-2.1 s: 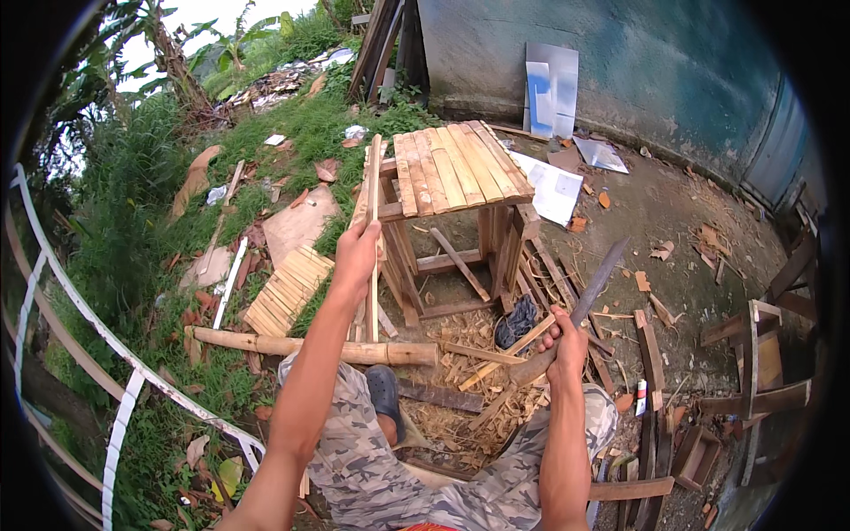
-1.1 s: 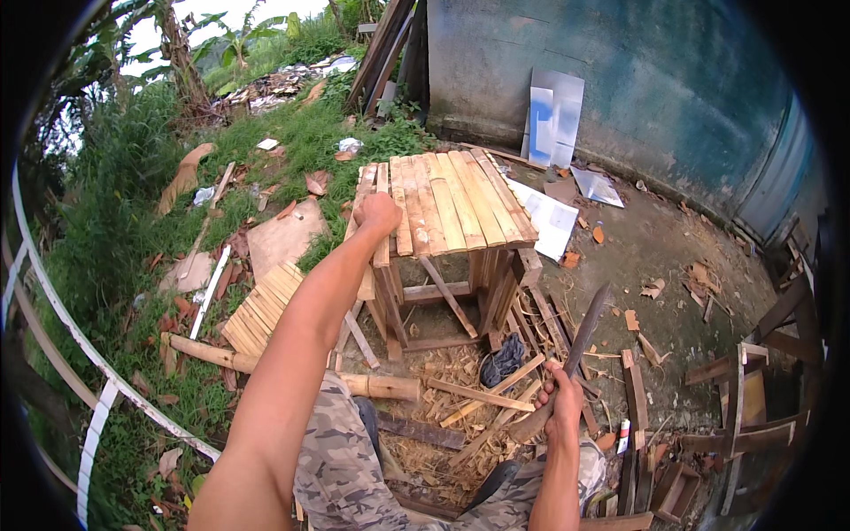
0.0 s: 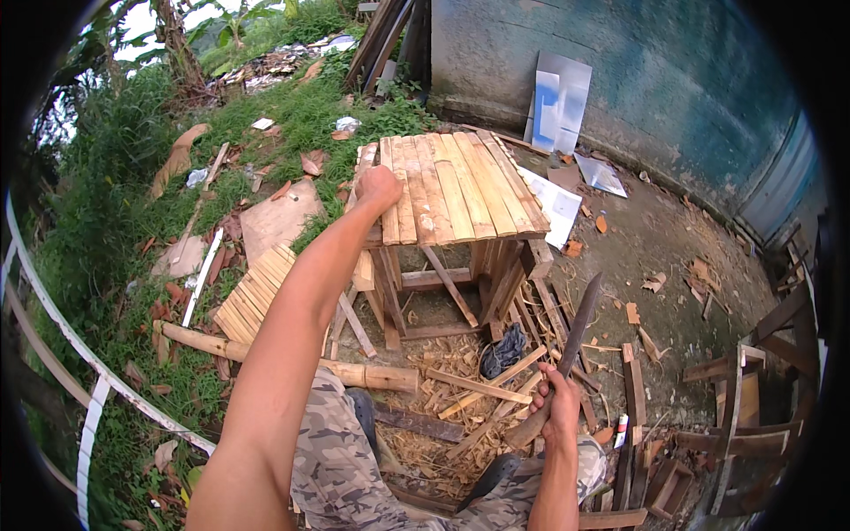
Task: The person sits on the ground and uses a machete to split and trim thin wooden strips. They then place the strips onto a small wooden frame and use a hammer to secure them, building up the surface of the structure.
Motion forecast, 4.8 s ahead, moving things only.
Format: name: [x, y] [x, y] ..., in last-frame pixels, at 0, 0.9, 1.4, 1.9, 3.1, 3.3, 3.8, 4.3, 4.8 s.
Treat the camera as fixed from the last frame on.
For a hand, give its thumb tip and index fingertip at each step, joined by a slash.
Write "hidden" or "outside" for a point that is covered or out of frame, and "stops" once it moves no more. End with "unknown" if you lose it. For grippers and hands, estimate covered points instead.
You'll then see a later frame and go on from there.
machete with wooden handle: [568, 356] [574, 356] [586, 362] [587, 364] [597, 383] [624, 396] [643, 421] [637, 422] [631, 409]
wooden slat with a darker end: [494, 381] [494, 381] [494, 381] [494, 381] [494, 381] [494, 381] [498, 376] [497, 372] [531, 353]
left hand: [395, 182]/[385, 181] [483, 226]/[460, 193] [440, 245]/[421, 201] [437, 243]/[422, 202] [460, 355]/[452, 349] [460, 391]/[440, 391] [461, 404]/[457, 396] [463, 400]/[458, 394] [486, 396]/[483, 375]
right hand: [552, 367]/[541, 367] [556, 369]/[546, 369] [566, 375]/[555, 376] [566, 376]/[557, 380] [585, 387]/[572, 388] [610, 403]/[597, 403] [628, 428]/[617, 429] [621, 430]/[611, 432] [612, 415]/[604, 421]

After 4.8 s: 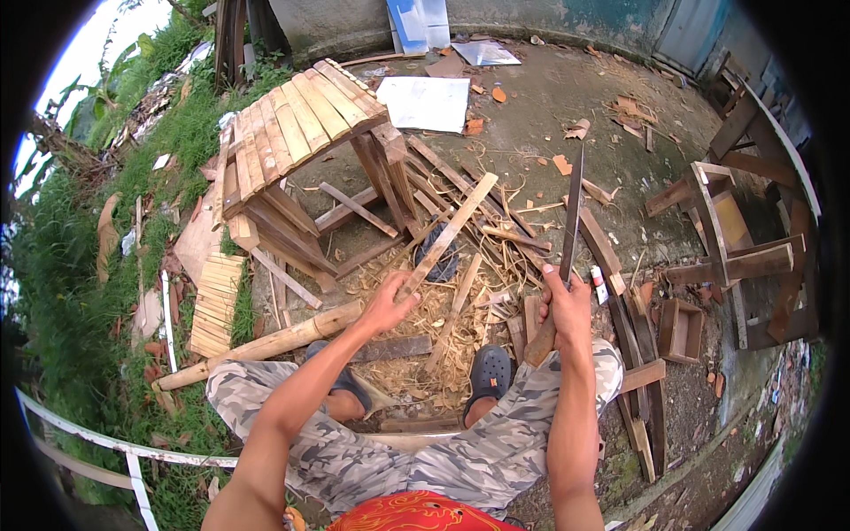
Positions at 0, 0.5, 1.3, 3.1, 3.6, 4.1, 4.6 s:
machete with wooden handle: [567, 252] [515, 229] [546, 224] [413, 270] [379, 327] [380, 331] [374, 336]
wooden slat with a darker end: [446, 236] [467, 237] [476, 256] [345, 290] [262, 283] [279, 299] [282, 299]
left hand: [416, 295]/[409, 276] [422, 307]/[414, 278] [391, 292]/[415, 322] [342, 281]/[337, 270] [262, 281]/[251, 269] [280, 303]/[271, 288] [282, 302]/[273, 287]
right hand: [545, 265]/[544, 276] [468, 246]/[479, 245] [508, 238]/[516, 237] [419, 328]/[430, 335] [405, 357]/[413, 354] [409, 356]/[425, 356] [404, 361]/[425, 365]

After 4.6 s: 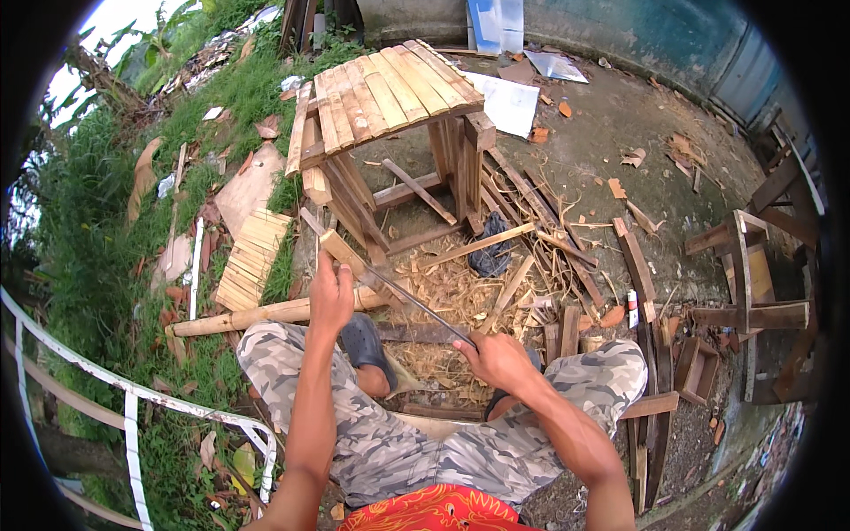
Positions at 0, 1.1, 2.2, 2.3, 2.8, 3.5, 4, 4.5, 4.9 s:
machete with wooden handle: [432, 315] [435, 328] [442, 339] [443, 335] [443, 325] [439, 325] [446, 341] [453, 352] [456, 353]
wooden slat with a darker end: [351, 260] [370, 276] [384, 279] [376, 278] [389, 280] [369, 280] [400, 310] [407, 323] [411, 325]
left hand: [345, 264]/[337, 248] [370, 275]/[365, 267] [386, 280]/[380, 274] [381, 277]/[378, 274] [392, 281]/[386, 279] [362, 274]/[356, 270] [395, 310]/[387, 303] [394, 330]/[380, 325] [396, 331]/[382, 324]
right hand: [458, 343]/[474, 351] [448, 349]/[466, 366] [454, 343]/[439, 376] [457, 340]/[440, 372] [452, 348]/[468, 360] [449, 347]/[458, 362] [452, 357]/[465, 374] [455, 369]/[466, 383] [456, 364]/[463, 375]

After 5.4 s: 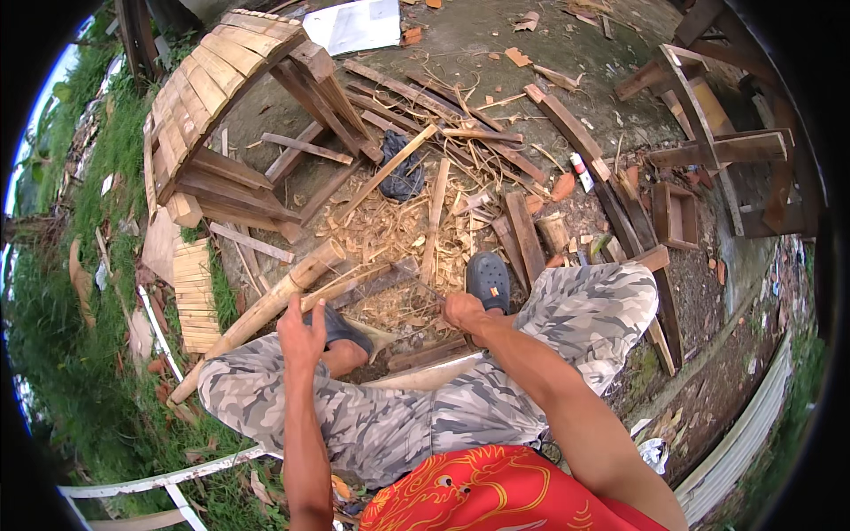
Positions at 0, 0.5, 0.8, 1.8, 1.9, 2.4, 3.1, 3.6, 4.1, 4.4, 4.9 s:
machete with wooden handle: [428, 288] [424, 284] [407, 271] [411, 196] [419, 201] [438, 268] [426, 265] [386, 273] [407, 256] [380, 254] [375, 276]
wooden slat with a darker end: [345, 285] [343, 285] [337, 277] [338, 314] [342, 317] [366, 323] [335, 319] [348, 321] [333, 320] [354, 330] [355, 339]
left hand: [321, 301]/[305, 298] [315, 297]/[304, 295] [322, 280]/[316, 274] [319, 241]/[335, 249] [320, 245]/[338, 255] [370, 300]/[374, 290] [342, 289]/[343, 275] [362, 289]/[365, 296] [339, 285]/[347, 292] [362, 306]/[365, 293] [362, 321]/[365, 301]
right hand: [427, 301]/[441, 308] [442, 307]/[448, 309] [421, 291]/[439, 297] [428, 226]/[452, 233] [441, 227]/[470, 244] [455, 263]/[450, 304] [452, 277]/[479, 304] [427, 285]/[442, 283] [440, 277]/[456, 267] [419, 273]/[436, 261] [413, 275]/[433, 263]

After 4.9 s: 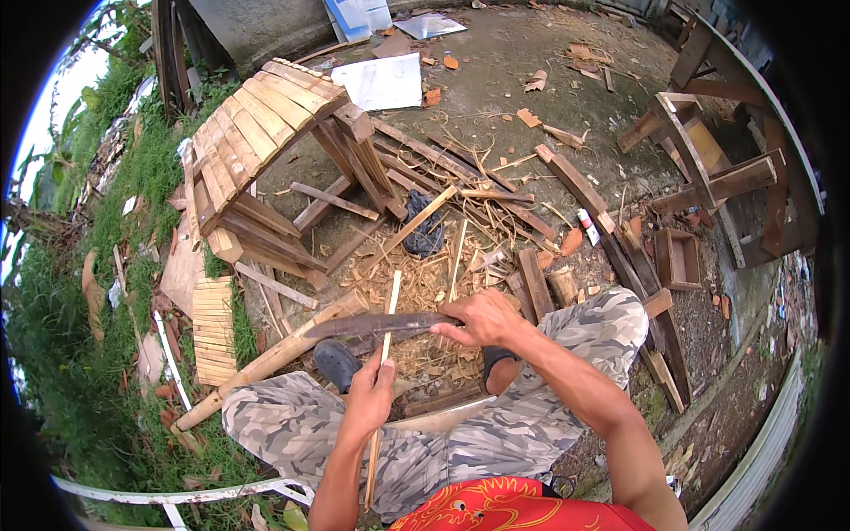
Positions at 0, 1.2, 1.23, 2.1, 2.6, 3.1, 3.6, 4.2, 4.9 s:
machete with wooden handle: [402, 323] [392, 314] [392, 313] [390, 328] [415, 258] [439, 221] [477, 197] [494, 198] [453, 205]
wooden slat with a darker end: [381, 378] [381, 373] [381, 370] [385, 380] [373, 389] [394, 356] [425, 297] [429, 295] [369, 291]
left hand: [390, 362]/[391, 345] [389, 352]/[396, 344] [389, 350]/[396, 342] [395, 367]/[392, 346] [380, 377]/[382, 358] [381, 333]/[413, 323] [401, 389]/[411, 390] [364, 379]/[385, 377] [359, 283]/[367, 293]
right hand: [437, 322]/[454, 312] [428, 324]/[448, 311] [427, 322]/[450, 311] [424, 321]/[445, 308] [440, 272]/[454, 271] [421, 259]/[428, 268] [443, 204]/[451, 218] [475, 189]/[471, 202] [428, 223]/[419, 231]

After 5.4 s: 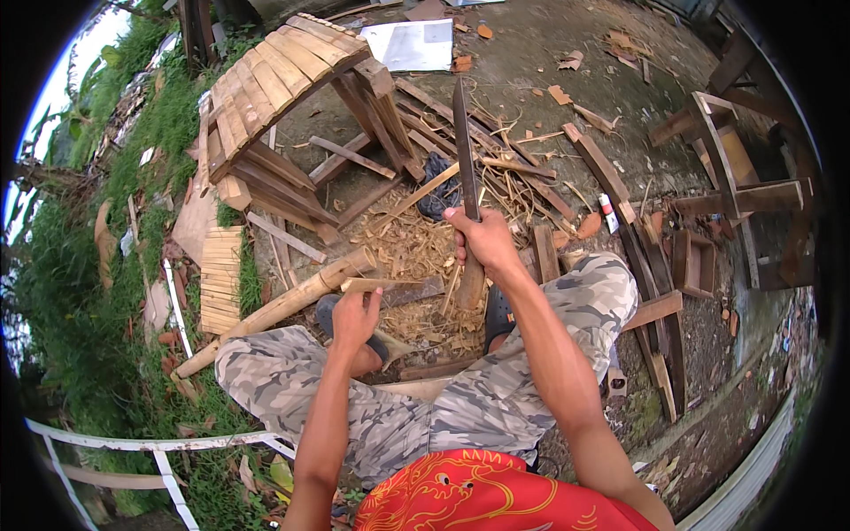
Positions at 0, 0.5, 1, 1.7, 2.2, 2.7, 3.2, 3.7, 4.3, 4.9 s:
machete with wooden handle: [469, 192] [436, 249] [396, 300] [408, 306] [422, 310] [401, 308] [425, 305] [417, 300] [426, 308] [431, 308]
wooden slat with a darker end: [376, 284] [371, 295] [362, 305] [371, 314] [364, 315] [365, 317] [366, 317] [368, 318] [375, 318] [375, 311]
left hand: [379, 291]/[372, 290] [373, 299]/[368, 296] [361, 310]/[354, 304] [354, 338]/[349, 329] [350, 333]/[345, 327] [352, 337]/[347, 329] [354, 337]/[349, 328] [357, 336]/[352, 328] [367, 334]/[364, 325] [365, 330]/[362, 321]
right hand: [447, 211]/[449, 222] [430, 270]/[445, 285] [409, 319]/[418, 319] [420, 320]/[426, 321] [428, 321]/[438, 328] [425, 319]/[435, 324] [436, 323]/[444, 324] [427, 312]/[435, 317] [432, 321]/[438, 324] [441, 321]/[450, 329]

